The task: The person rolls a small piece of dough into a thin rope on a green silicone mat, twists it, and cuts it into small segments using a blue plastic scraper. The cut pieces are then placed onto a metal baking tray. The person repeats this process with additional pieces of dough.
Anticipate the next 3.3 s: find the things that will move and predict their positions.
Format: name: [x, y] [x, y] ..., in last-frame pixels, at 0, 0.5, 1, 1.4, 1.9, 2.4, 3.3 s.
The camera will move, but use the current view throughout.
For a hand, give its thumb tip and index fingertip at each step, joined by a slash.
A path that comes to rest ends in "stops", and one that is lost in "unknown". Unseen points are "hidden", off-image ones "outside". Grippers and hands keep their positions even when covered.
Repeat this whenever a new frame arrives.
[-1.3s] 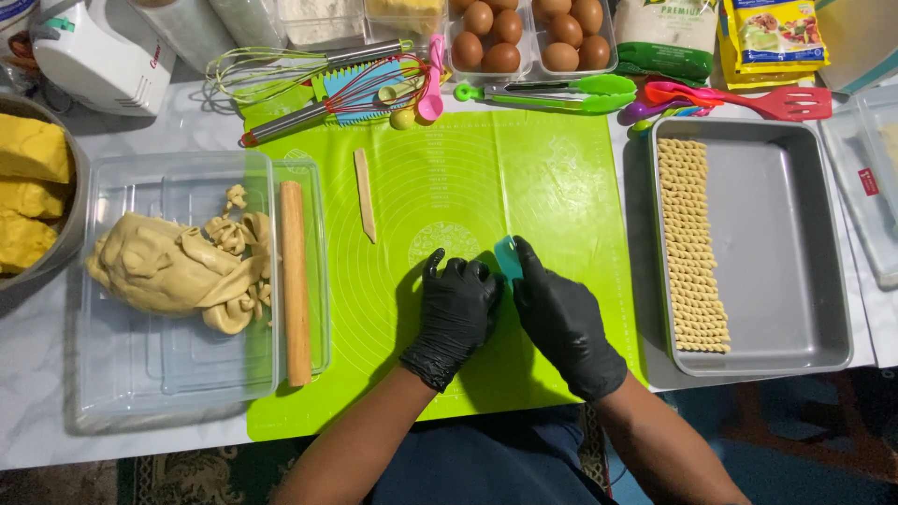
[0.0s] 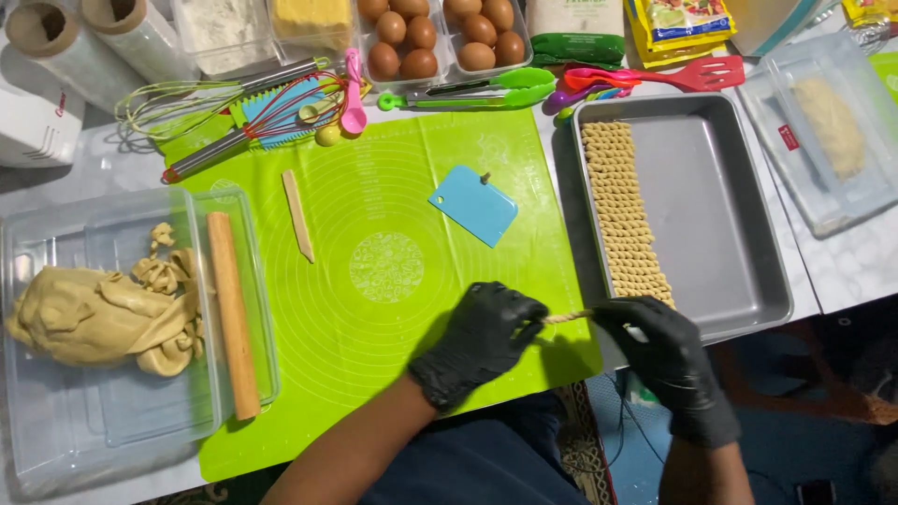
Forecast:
twisted dough strip: [567, 317] [662, 326] [651, 333] stops
left hand: [544, 325]/[539, 317] [635, 333]/[636, 336] [610, 330]/[605, 330] [412, 279]/[406, 277] [402, 281]/[387, 248] [361, 301]/[347, 289] [191, 349]/[190, 329]
right hand: [591, 325]/[588, 313] [682, 327]/[678, 320] [684, 317]/[674, 303] [516, 227]/[516, 212] [405, 239]/[406, 225] [348, 295]/[346, 296] [473, 238]/[476, 201]

